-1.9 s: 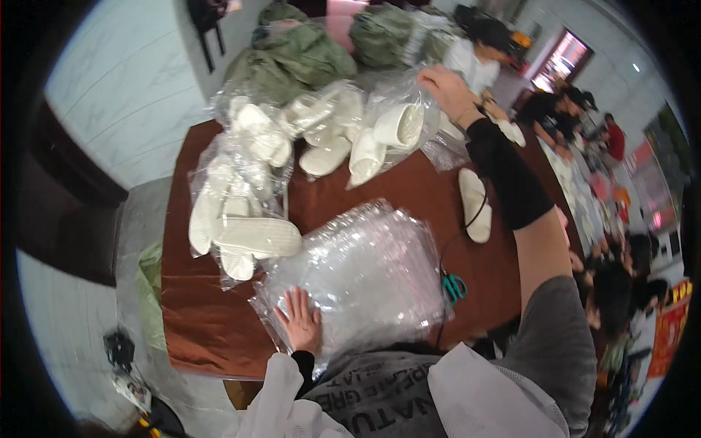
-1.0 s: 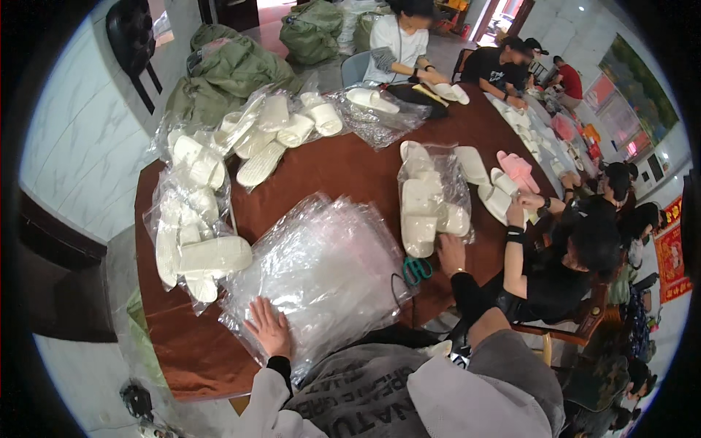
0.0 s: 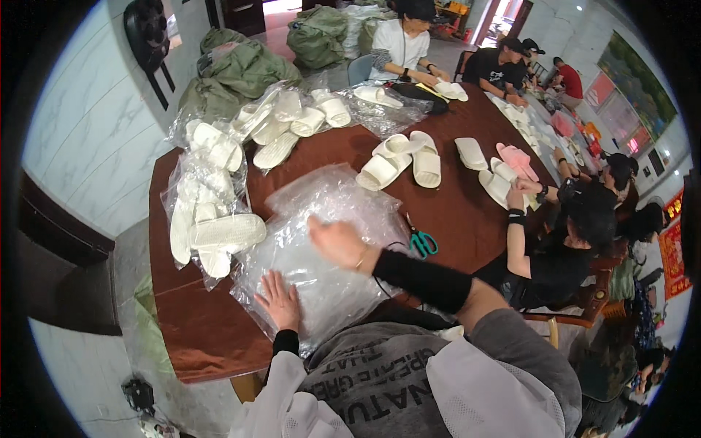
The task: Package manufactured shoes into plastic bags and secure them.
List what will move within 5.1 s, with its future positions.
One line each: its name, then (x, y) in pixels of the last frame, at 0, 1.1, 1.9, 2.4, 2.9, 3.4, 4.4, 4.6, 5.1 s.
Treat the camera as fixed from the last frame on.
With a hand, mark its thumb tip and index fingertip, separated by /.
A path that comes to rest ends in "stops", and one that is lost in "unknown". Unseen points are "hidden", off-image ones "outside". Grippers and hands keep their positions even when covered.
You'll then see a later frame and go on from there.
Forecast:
pair of white slippers: (223, 238) (223, 238) (223, 238) (217, 244) (227, 238) (203, 258) (297, 289) (305, 282) (301, 292)
clear plastic bag: (323, 208) (320, 258) (317, 269) (317, 269) (317, 269) (317, 269) hidden hidden hidden
clear plastic bag: (222, 224) (222, 224) (222, 224) (218, 239) (225, 229) (232, 229) (317, 272) (324, 267) (315, 273)
left hand: (291, 288)/(275, 273) (265, 302)/(250, 287) (286, 307)/(267, 294) (292, 306)/(271, 292) (294, 303)/(272, 289) (289, 305)/(268, 292) (290, 306)/(271, 295) (290, 304)/(272, 294) (285, 308)/(273, 294)
right hand: (313, 236)/(317, 227) (312, 299)/(296, 278) (328, 275)/(316, 254) (230, 233)/(226, 231) (194, 202)/(197, 195) (308, 200)/(297, 188) (350, 228)/(347, 237) (340, 244)/(332, 242) (334, 282)/(325, 273)

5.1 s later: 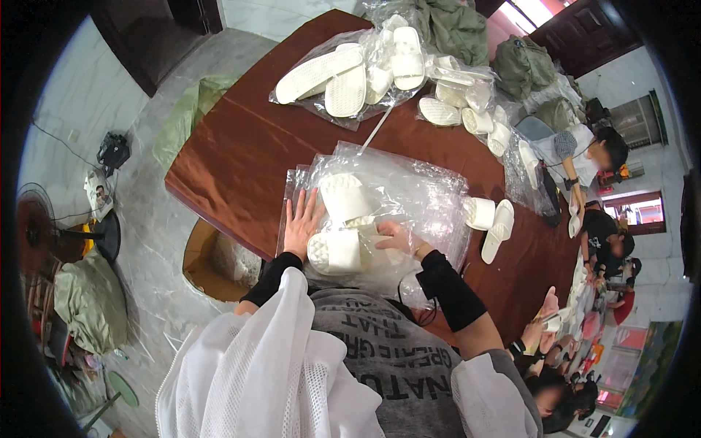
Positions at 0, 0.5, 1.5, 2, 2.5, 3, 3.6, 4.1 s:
teal-handled scissors: (455, 290) (455, 290) (455, 290) (455, 290) (451, 286) (458, 291) (390, 261) (463, 258)
pair of white slippers: (344, 224) (345, 221) (444, 215) (379, 233) (388, 231) stops
left hand: (320, 222)/(323, 202) (303, 219)/(306, 197) (321, 230)/(322, 206) (318, 229)/(318, 206) (334, 240)/(347, 226) (343, 241)/(352, 234) (351, 232)/(350, 229) (263, 225)/(263, 223)
right hand: (376, 246)/(375, 232) (372, 246)/(372, 231) (459, 257)/(459, 236) (407, 247)/(410, 233) (454, 280)/(463, 272) (454, 292)/(466, 283) (386, 266)/(389, 244) (456, 262)/(466, 249)

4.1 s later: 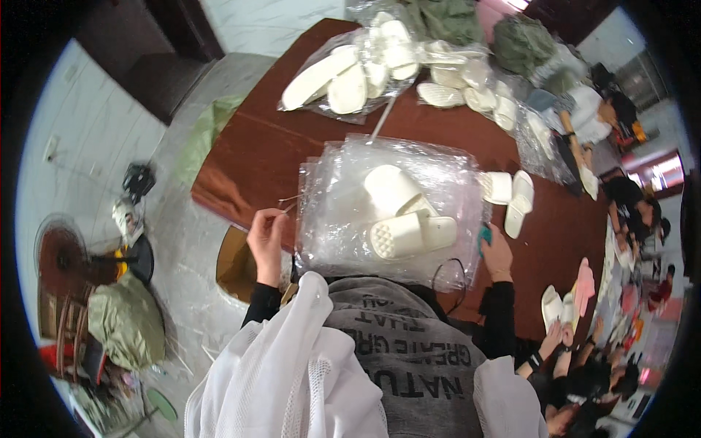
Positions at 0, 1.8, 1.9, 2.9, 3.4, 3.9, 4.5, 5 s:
teal-handled scissors: (485, 233) (494, 262) stops
pair of white slippers: (405, 214) (423, 190) (437, 189) (536, 242) stops
pair of white slippers: (333, 82) (333, 82) (333, 82) (333, 82) (329, 76) (429, 133) (404, 180) (398, 192)
clear plastic bag: (338, 81) (338, 81) (338, 81) (338, 82) (335, 78) (448, 119) (392, 187) (395, 198)
left hand: (282, 218)/(282, 216) (363, 209)/(368, 184) (365, 209)/(371, 185) (356, 205)/(352, 179) (354, 205)/(350, 180) (351, 201)/(347, 177) (346, 203)/(342, 179) (341, 202)/(337, 179)
right hand: (480, 239)/(488, 224) (431, 233)/(434, 222) (444, 233)/(448, 223) (369, 113)/(372, 119) (360, 88)/(361, 90) (537, 106)/(533, 102) (410, 213)/(401, 204) (447, 188)/(444, 192)

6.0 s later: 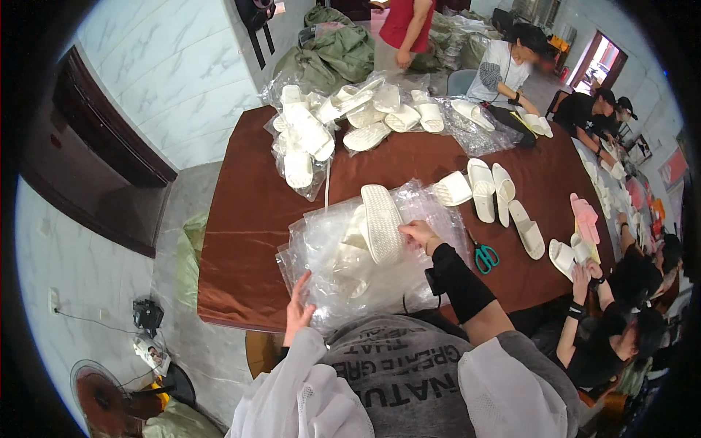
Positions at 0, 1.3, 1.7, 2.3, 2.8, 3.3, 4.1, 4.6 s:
pair of white slippers: (369, 238) (393, 252) (388, 254) (377, 259) (370, 263) (481, 212) (381, 252) (385, 252)
clear plastic bag: (367, 250) (382, 251) (378, 255) (375, 261) (370, 258) stops
left hand: (310, 299)/(308, 278) (329, 274)/(317, 254) unknown
right hand: (397, 229)/(402, 232) (422, 232)/(419, 224) (421, 234)/(412, 234) (400, 252)/(394, 248) (371, 264)/(374, 255) (484, 213)/(494, 213) (428, 243)/(425, 239) (473, 268)/(480, 248)

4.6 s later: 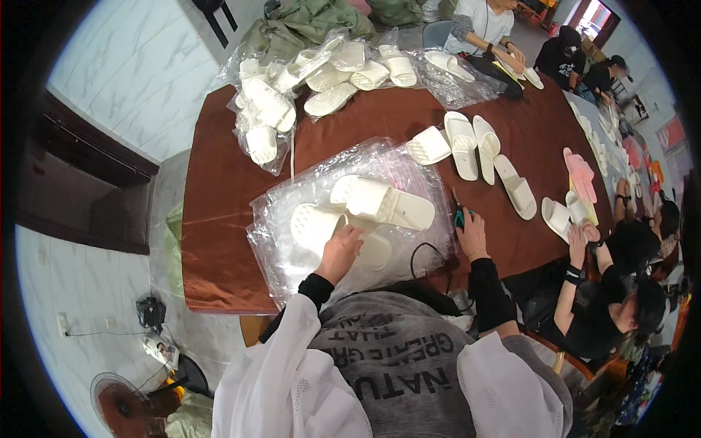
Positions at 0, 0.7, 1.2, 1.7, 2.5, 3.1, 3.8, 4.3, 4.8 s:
teal-handled scissors: (460, 215) (468, 217) (393, 230) (454, 211) (457, 219) (460, 227) stops
pair of white slippers: (359, 217) (359, 217) (359, 217) (359, 217) (350, 226) (355, 238) (340, 226) (513, 129) (522, 134)
left hand: (359, 242)/(361, 231) (354, 230)/(352, 229) (353, 230)/(351, 229) (261, 269)/(262, 268) (241, 353)/(237, 352) (308, 239)/(299, 222) (303, 241)/(285, 226) (308, 244)/(295, 226) (312, 252)/(296, 236)
right hand: (460, 230)/(466, 208) (466, 221)/(468, 206) (398, 238)/(392, 219) (456, 218)/(458, 203) (384, 199)/(386, 202) (410, 242)/(407, 230) (364, 244)/(363, 231) (525, 150)/(528, 140) (359, 79)/(340, 59)

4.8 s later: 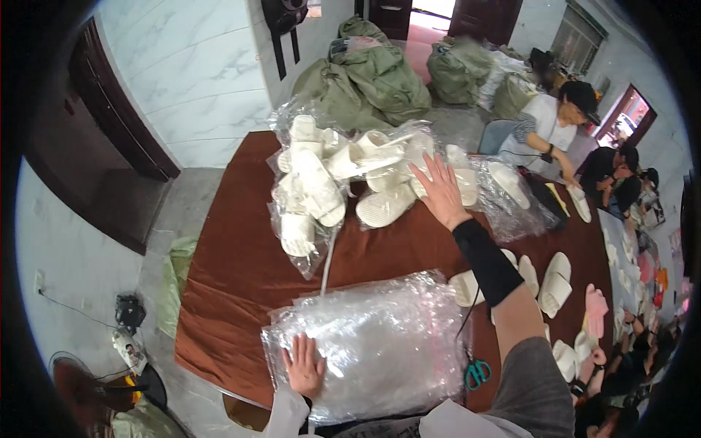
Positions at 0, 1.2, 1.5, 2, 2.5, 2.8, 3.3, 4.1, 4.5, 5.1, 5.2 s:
pair of white slippers: (369, 153) (369, 153) (365, 337) (359, 338) (357, 332) (359, 332) (357, 337) (381, 327) (508, 307) (422, 327) (430, 328)
clear plastic bag: (378, 151) (378, 151) (385, 341) (377, 345) (373, 344) (369, 344) (363, 355) (360, 374) (376, 375) stops
left hand: (324, 361)/(311, 341) (325, 352)/(315, 331) (324, 350)/(313, 330) (321, 349)/(311, 328) (320, 348)/(307, 327) (323, 348)/(311, 327) (324, 352)/(314, 330) (317, 361)/(308, 343) stops
right hand: (424, 194)/(413, 165) (438, 388)/(425, 380) (454, 341)/(453, 336) (459, 330)/(453, 329) (410, 339)/(410, 335) (407, 334)/(415, 324) (401, 345)/(406, 328) (427, 338)/(427, 323) (534, 333)/(541, 319) (468, 346)/(472, 334) (475, 345)/(478, 334)

